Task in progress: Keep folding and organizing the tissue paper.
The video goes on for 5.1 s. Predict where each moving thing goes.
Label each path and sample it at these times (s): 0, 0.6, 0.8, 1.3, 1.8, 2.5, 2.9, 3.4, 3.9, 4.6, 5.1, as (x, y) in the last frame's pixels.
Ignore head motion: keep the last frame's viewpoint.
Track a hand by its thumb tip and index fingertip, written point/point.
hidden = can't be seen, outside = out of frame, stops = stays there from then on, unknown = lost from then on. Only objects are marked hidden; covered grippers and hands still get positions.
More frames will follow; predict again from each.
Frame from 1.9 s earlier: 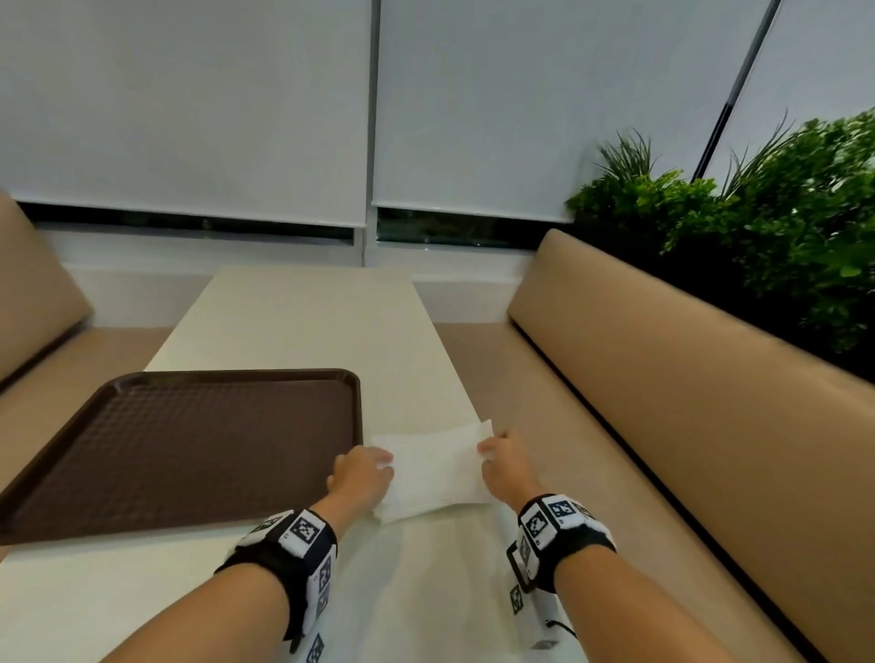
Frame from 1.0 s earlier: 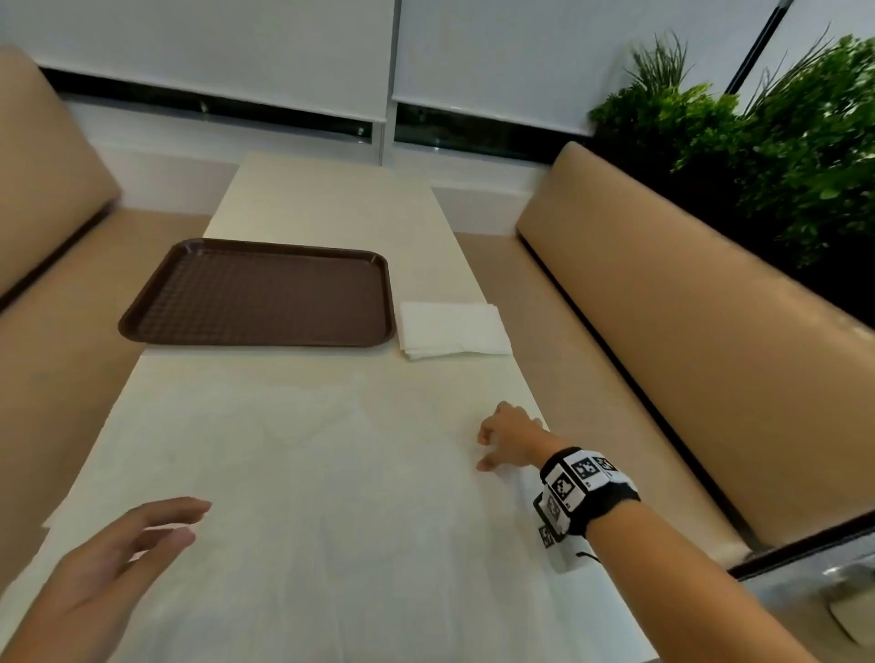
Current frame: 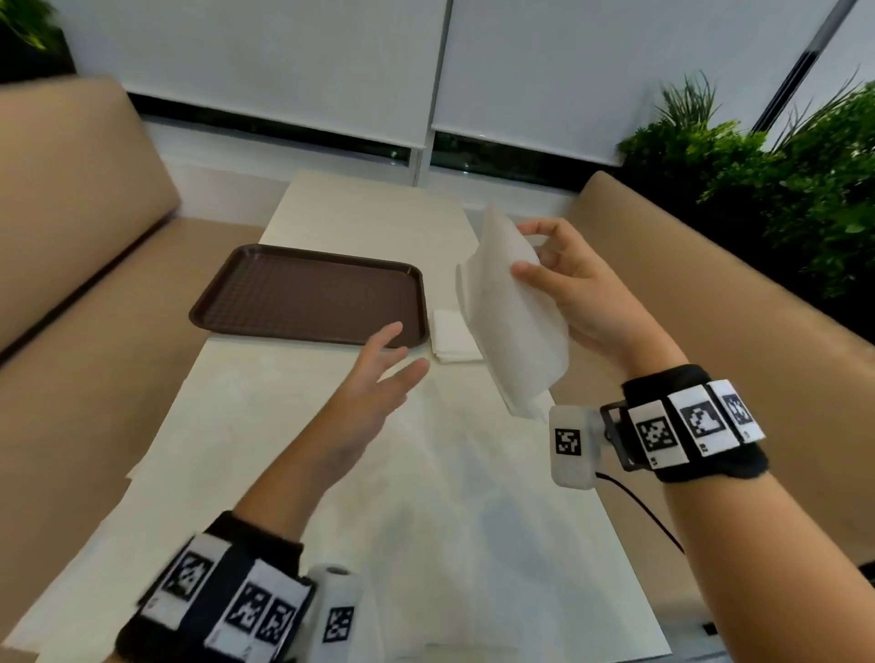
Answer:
white tissue paper: (511, 317) (460, 402) (472, 406) (487, 299) (483, 316) (482, 338) stops
white tissue paper: hidden hidden hidden hidden hidden hidden (517, 499) (517, 488) (541, 370) (432, 411) (423, 404)
left hand: (434, 354)/(409, 318) (442, 353)/(469, 354) (447, 438)/(445, 361) (431, 320)/(448, 312) (453, 341)/(445, 333) (330, 498)/(344, 482) (151, 585)/(197, 568) (154, 552)/(197, 538) (427, 424)/(425, 364) (383, 364)/(382, 345) (435, 359)/(433, 360)
right hand: (516, 263)/(514, 234) (480, 344)/(493, 267) (507, 362)/(510, 338) (529, 326)/(524, 317) (515, 355)/(513, 350) (521, 479)/(534, 443) (522, 501)/(556, 451) (527, 448)/(551, 459) (578, 319)/(554, 311) (500, 378)/(531, 328) (412, 391)/(411, 394)

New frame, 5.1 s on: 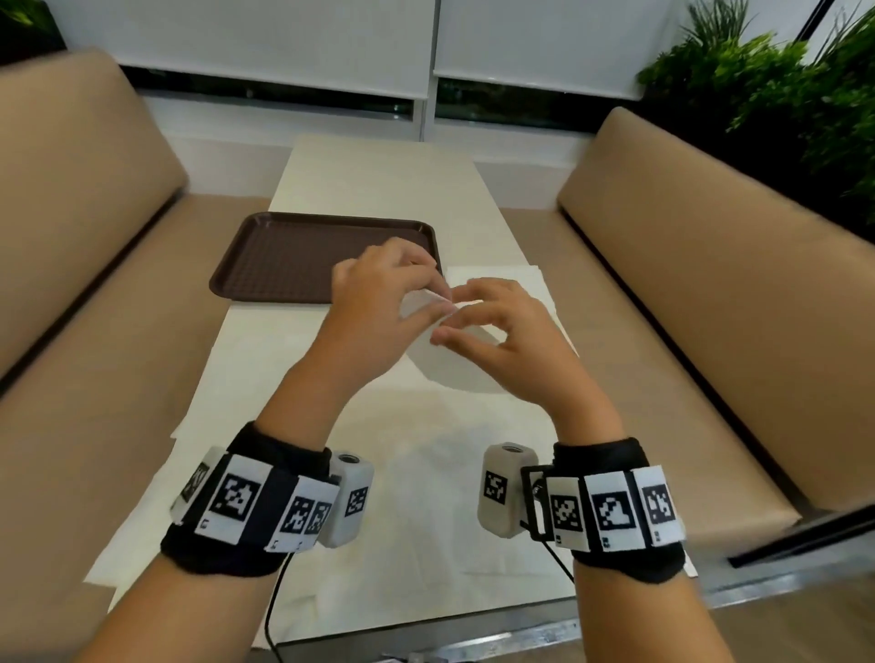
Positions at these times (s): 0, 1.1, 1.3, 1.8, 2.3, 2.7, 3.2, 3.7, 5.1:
white tissue paper: (444, 349) (497, 268) (496, 288) stops
white tissue paper: hidden hidden hidden hidden (451, 384) (457, 336) (448, 308) (431, 369) (484, 303)
left hand: (454, 303)/(451, 304) (452, 270)/(460, 259) (465, 282)/(462, 275) (469, 290)/(479, 287) (260, 482)/(286, 453) (222, 462)/(239, 448) (430, 375)/(370, 279) (375, 326)/(372, 309) (436, 292)/(445, 274)
right hand: (433, 335)/(432, 339) (548, 272)/(540, 261) (549, 292)/(535, 292) (480, 340)/(488, 325) (454, 392)/(466, 381) (459, 294)/(465, 296) (498, 272)/(481, 265) (489, 338)/(509, 291) (526, 305)/(525, 292)

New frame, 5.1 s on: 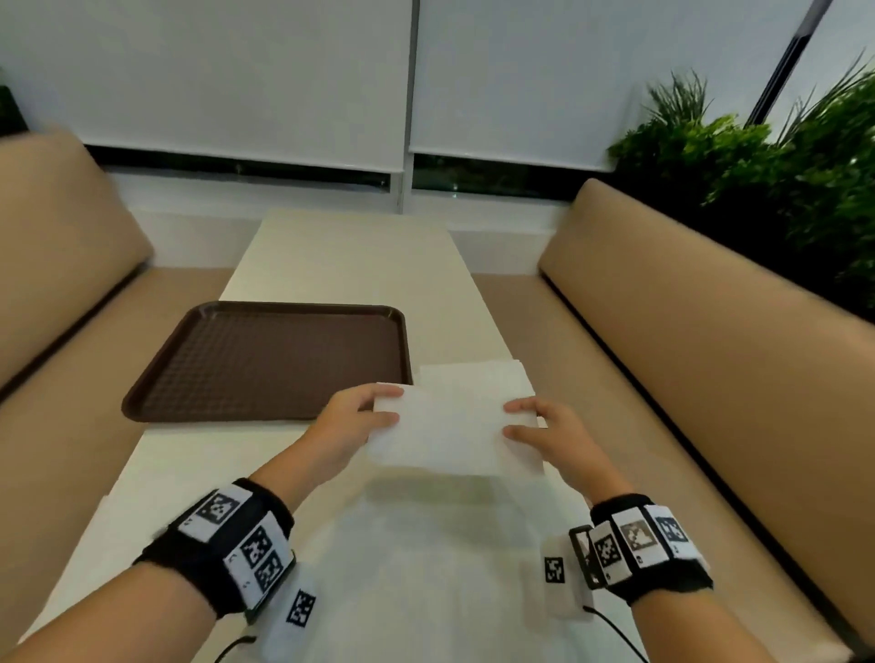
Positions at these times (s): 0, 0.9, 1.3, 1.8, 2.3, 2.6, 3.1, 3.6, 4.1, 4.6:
white tissue paper: (454, 429) (475, 390) (475, 390) (475, 390) (475, 390) (475, 390) (475, 390) (475, 390) hidden hidden
white tissue paper: hidden hidden outside outside (572, 633) (473, 606) (433, 633) (445, 542) (464, 385) (470, 387)
left hand: (395, 418)/(404, 397) (410, 425)/(417, 402) outside outside outside (385, 558)/(412, 484) (419, 525)/(461, 529) (359, 533)/(375, 534) (415, 390)/(424, 374) (434, 402)/(440, 386)
right hand: (506, 429)/(504, 412) (477, 497)/(477, 467) (476, 654)/(493, 567) outside/(535, 632) (595, 537)/(596, 468) (523, 505)/(543, 424) (453, 511)/(492, 372) (535, 484)/(511, 484) (528, 389)/(516, 371) (520, 406)/(511, 392)

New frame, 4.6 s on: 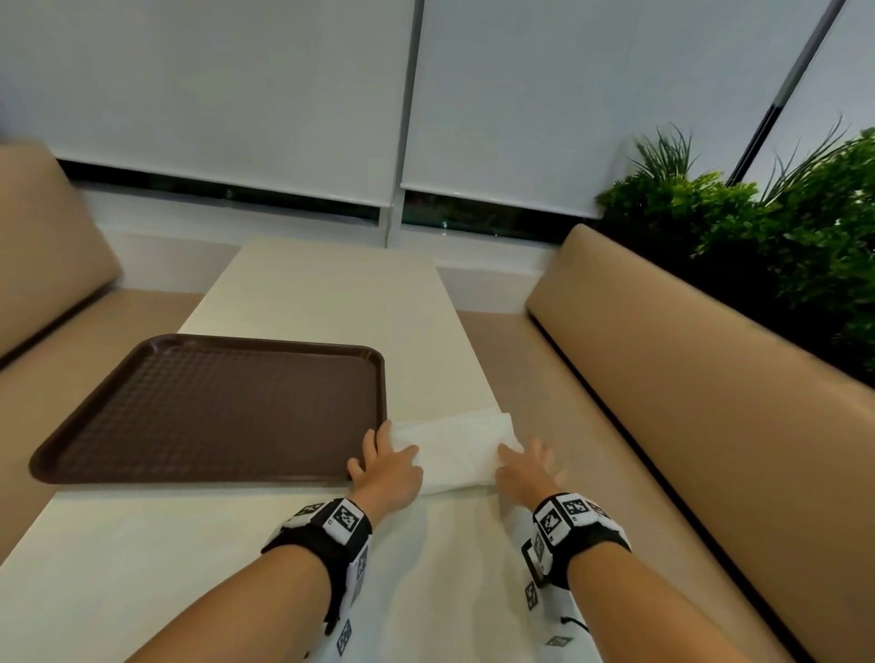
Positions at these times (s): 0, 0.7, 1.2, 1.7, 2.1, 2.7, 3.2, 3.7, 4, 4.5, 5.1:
white tissue paper: (453, 450) (460, 466) stops
white tissue paper: hidden outside outside outside outside outside outside outside outside outside (438, 653)
left hand: (411, 467)/(419, 446) outside outside unknown
right hand: (508, 473)/(499, 455) outside outside outside outside/(343, 598) outside/(336, 662) outside/(377, 628) outside outside outside (536, 613)/(519, 599)

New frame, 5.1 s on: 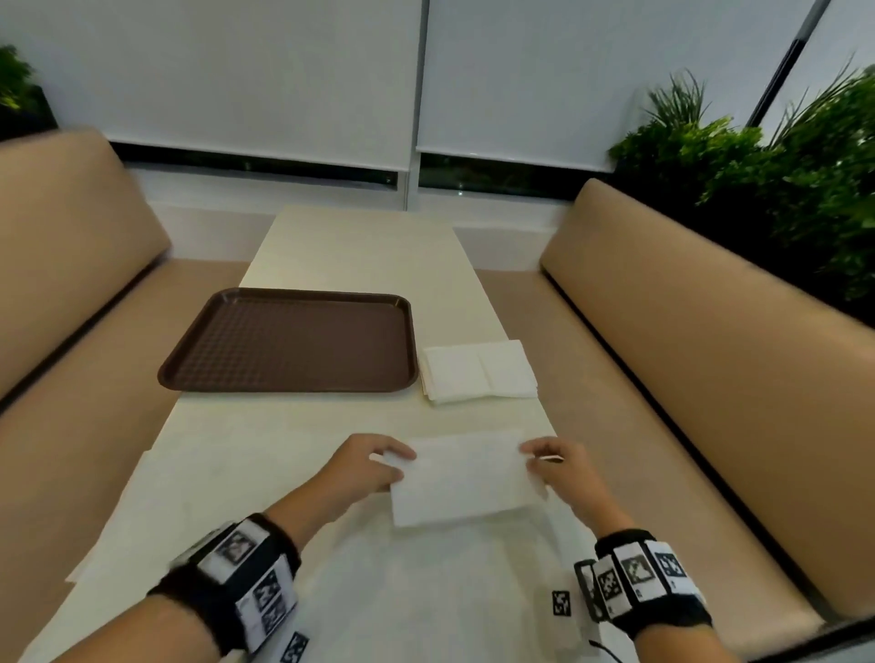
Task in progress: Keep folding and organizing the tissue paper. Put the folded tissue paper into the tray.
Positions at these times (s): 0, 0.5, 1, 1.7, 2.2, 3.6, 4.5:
white tissue paper: (462, 476) (478, 447) stops
white tissue paper: hidden hidden hidden (358, 594) (260, 492) (348, 506) (406, 543)
left hand: (393, 480)/(413, 467) (363, 451)/(367, 422) outside outside (252, 577)/(251, 427) (290, 450)/(293, 449) (342, 484)/(368, 495)
right hand: (534, 467)/(521, 455) (487, 442)/(486, 413) (426, 461)/(436, 420) (352, 564)/(357, 541) (339, 439)/(318, 376) (452, 454)/(444, 461) (501, 523)/(495, 520)

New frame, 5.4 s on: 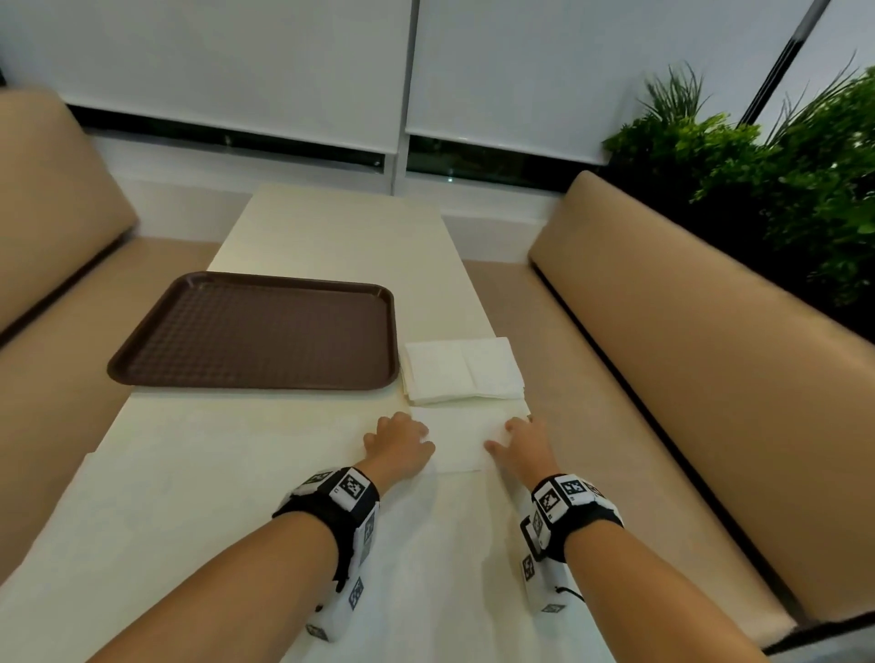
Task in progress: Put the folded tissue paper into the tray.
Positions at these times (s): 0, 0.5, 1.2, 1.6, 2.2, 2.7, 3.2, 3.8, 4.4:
white tissue paper: hidden (311, 509) (225, 568) (225, 565) (201, 440) (200, 453) (98, 517) (139, 557) (249, 533)
left hand: (426, 440)/(427, 426) (204, 593)/(228, 577) outside outside (134, 446)/(161, 450) (53, 397)/(68, 417) outside outside/(98, 419) (178, 443)/(203, 474)
right hand: (486, 440)/(509, 428) (321, 587)/(353, 505) (291, 610)/(264, 571) (257, 532)/(264, 522) (299, 438)/(306, 425) (352, 437)/(337, 433) (292, 505)/(286, 488) (152, 517)/(123, 516) (358, 503)/(342, 498)

